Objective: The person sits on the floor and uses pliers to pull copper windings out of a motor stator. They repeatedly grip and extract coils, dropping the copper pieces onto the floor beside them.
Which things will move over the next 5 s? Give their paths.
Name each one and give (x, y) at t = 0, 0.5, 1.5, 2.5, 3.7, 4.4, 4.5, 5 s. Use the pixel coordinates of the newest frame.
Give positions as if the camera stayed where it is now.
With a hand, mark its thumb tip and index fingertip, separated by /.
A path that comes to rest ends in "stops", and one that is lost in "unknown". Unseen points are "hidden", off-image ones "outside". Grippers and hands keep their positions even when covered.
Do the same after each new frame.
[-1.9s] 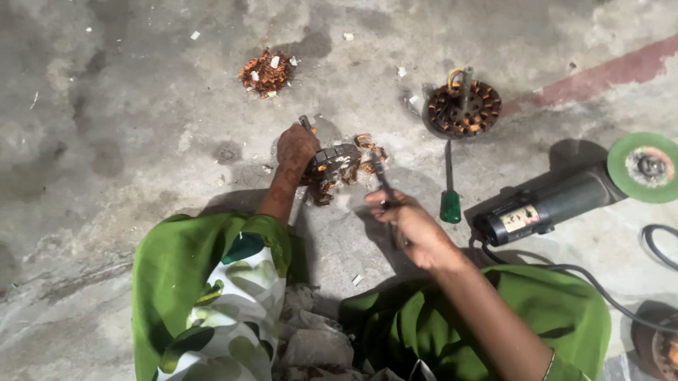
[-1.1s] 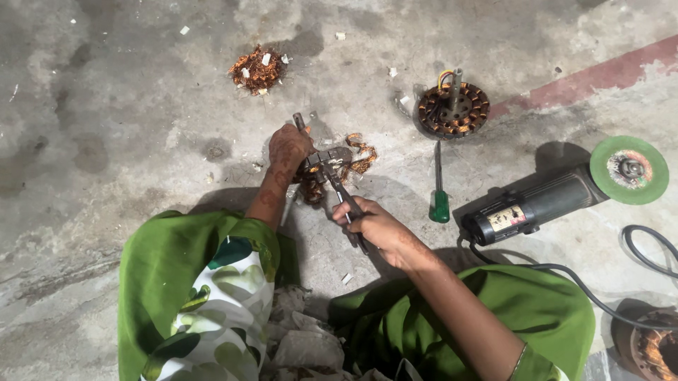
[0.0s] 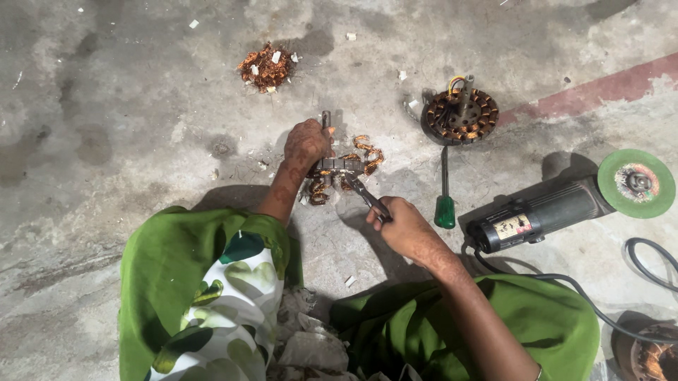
metal pliers: (367, 197) (391, 230) (345, 215) (351, 219) (421, 213) (343, 233) (369, 227) (386, 244)
partly stripped motor stator with shaft: (336, 166) (324, 163) (333, 174) (334, 178) (332, 181) (333, 183) (333, 185) (355, 207)
left hand: (332, 131)/(321, 138) (312, 133)/(304, 144) (323, 142)/(306, 147) (324, 144)/(310, 152) (313, 148)/(305, 158) (310, 153)/(307, 166) (310, 154)/(308, 166) (347, 175)/(347, 177)
right hand: (388, 227)/(372, 225) (403, 259)/(391, 256) (359, 223)/(335, 222) (363, 228)/(347, 232) (423, 221)/(410, 219) (346, 232)/(342, 240) (368, 229)/(361, 235) (393, 261)/(382, 267)

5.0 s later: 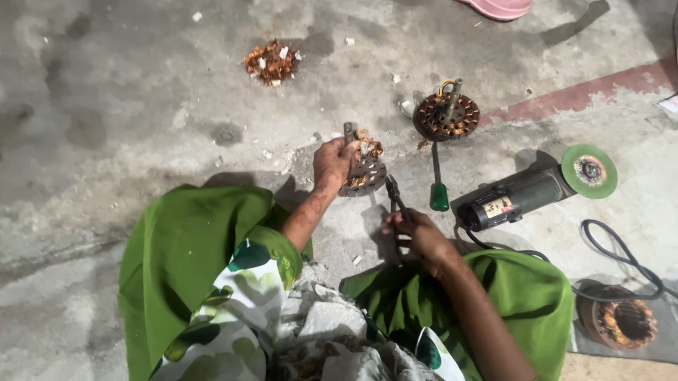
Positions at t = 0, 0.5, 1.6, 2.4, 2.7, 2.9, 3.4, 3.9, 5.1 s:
metal pliers: (395, 202) (364, 198) (367, 203) (366, 204) (361, 206) (365, 206) (364, 214) (347, 196) (344, 203)
partly stripped motor stator with shaft: (362, 175) (343, 166) (346, 170) (345, 170) (344, 171) (345, 170) (349, 179) (338, 175) (341, 159)
left hand: (356, 145)/(355, 148) (326, 131)/(331, 140) (333, 131)/(334, 144) (333, 131)/(332, 146) (333, 133)/(332, 146) (331, 134)/(331, 146) (341, 145)/(332, 149) (350, 138)/(346, 136) (335, 130)/(331, 136)
right hand: (402, 216)/(391, 224) (368, 212)/(360, 216) (370, 211)/(363, 217) (364, 218)/(375, 205) (363, 220)/(362, 223) (365, 217)/(362, 219) (365, 225)/(358, 231) (356, 206)/(357, 189) (337, 217)/(335, 223)

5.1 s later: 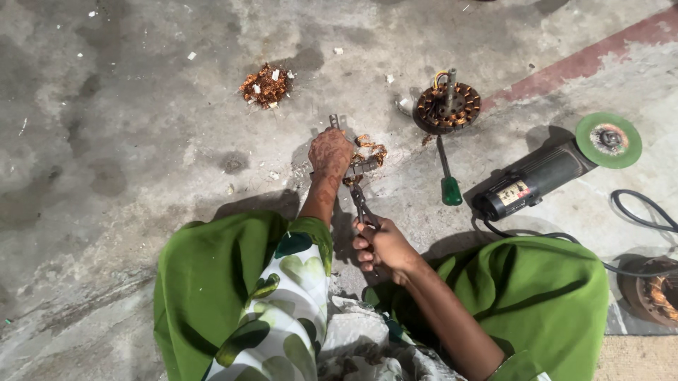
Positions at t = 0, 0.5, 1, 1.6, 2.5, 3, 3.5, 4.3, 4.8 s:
metal pliers: (362, 211) (360, 209) (371, 244) (392, 205) (354, 209) (353, 205) (361, 205) (379, 210) (397, 202)
partly stripped motor stator with shaft: (354, 166) (358, 168) (344, 158) (344, 165) (346, 164) (350, 166) (354, 170) (335, 165) (343, 166)
copper coil piece: (353, 181) (356, 182) (362, 205) (376, 189) (395, 166) (395, 166) (395, 166) (395, 166) hidden
left hand: (343, 140)/(341, 146) (346, 137)/(343, 142) (337, 118)/(333, 124) (335, 130)/(331, 143) (334, 132)/(332, 138) (338, 135)/(334, 141) (340, 134)/(340, 142) (317, 141)/(313, 149) (330, 143)/(327, 153)
right hand: (357, 225)/(356, 232) (359, 224)/(355, 223) (369, 267)/(365, 264) (401, 215)/(395, 210) (356, 238)/(348, 229) (362, 218)/(352, 216) (369, 203)/(360, 209) (375, 223)/(380, 213) (396, 217)/(391, 209)

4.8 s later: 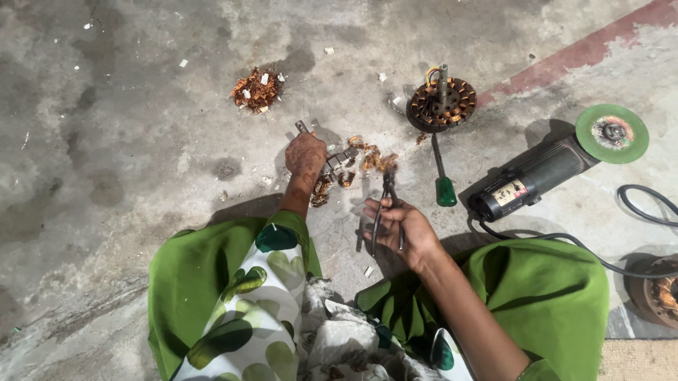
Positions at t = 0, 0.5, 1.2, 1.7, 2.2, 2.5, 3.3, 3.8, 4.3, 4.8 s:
metal pliers: (388, 198) (357, 209) (355, 207) (398, 202) (401, 185) (363, 217) (346, 203) (403, 186) (347, 211) (356, 208)
partly stripped motor stator with shaft: (335, 162) (343, 165) (346, 166) (343, 163) (346, 161) (344, 161) (344, 161) (344, 161) (337, 160) (347, 169)
left hand: (321, 139)/(318, 149) (329, 135)/(326, 145) (335, 134)/(329, 140) (328, 126)/(325, 139) (329, 131)/(326, 143) (328, 131)/(325, 141) (330, 131)/(326, 143) (329, 133)/(325, 143) (329, 125)/(331, 131) (336, 141)/(327, 147)
right hand: (387, 214)/(382, 205) (359, 232)/(349, 221) (358, 200)/(359, 223) (394, 202)/(388, 219) (397, 210)/(390, 189) (369, 246)/(368, 231) (350, 227)/(344, 224) (402, 192)/(398, 192) (354, 221)/(340, 234) (359, 218)/(353, 231)

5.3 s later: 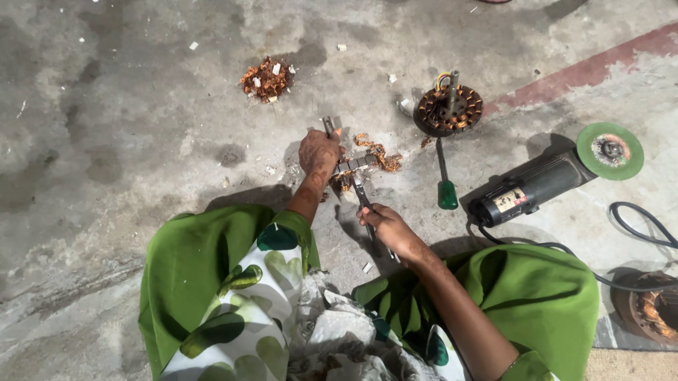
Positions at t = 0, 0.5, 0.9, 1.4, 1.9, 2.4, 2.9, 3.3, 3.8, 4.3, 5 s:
metal pliers: (364, 204) (362, 203) (361, 200) (363, 214) (350, 215) (355, 207) (356, 208) (361, 270) (394, 201) (398, 191) (361, 200)
partly stripped motor stator with shaft: (351, 165) (352, 166) (352, 170) (351, 186) (349, 179) (353, 168) (356, 164) (340, 151) (342, 156) (348, 157) (352, 158)
copper coil piece: hidden hidden hidden hidden hidden hidden (353, 183) (358, 233) (398, 169) (398, 171) (399, 175)
left hand: (339, 131)/(337, 144) (339, 129)/(336, 143) (341, 133)/(340, 148) (373, 145)/(358, 154) (354, 139)/(341, 143) (344, 132)/(338, 138) (345, 131)/(344, 137) (332, 104)/(328, 123) (333, 116)/(331, 134) (335, 121)/(331, 133) (335, 124)/(333, 134)
right hand: (359, 206)/(352, 218) (354, 202)/(355, 219) (358, 204)/(364, 217) (362, 219)/(370, 231) (360, 225)/(360, 227) (350, 221)/(360, 222) (358, 211)/(360, 228) (362, 272)/(356, 288) (389, 201)/(382, 211) (391, 209)/(384, 198) (359, 225)/(349, 217)

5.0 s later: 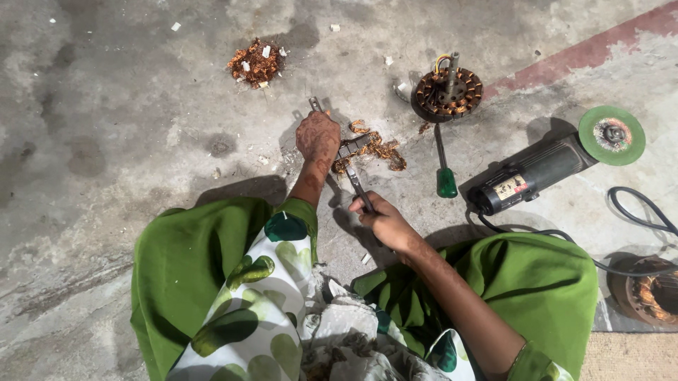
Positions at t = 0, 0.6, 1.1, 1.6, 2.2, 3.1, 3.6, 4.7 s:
metal pliers: (359, 192) (357, 192) (416, 205) (418, 175) (374, 190) (349, 196) (337, 189) (396, 195)
right hand: (357, 217)/(347, 209) (348, 191)/(353, 208) (409, 210)/(411, 213) (428, 160)/(407, 165) (376, 211)/(365, 200) (371, 227)/(340, 204) (360, 218)/(334, 193) (403, 192)/(398, 192)

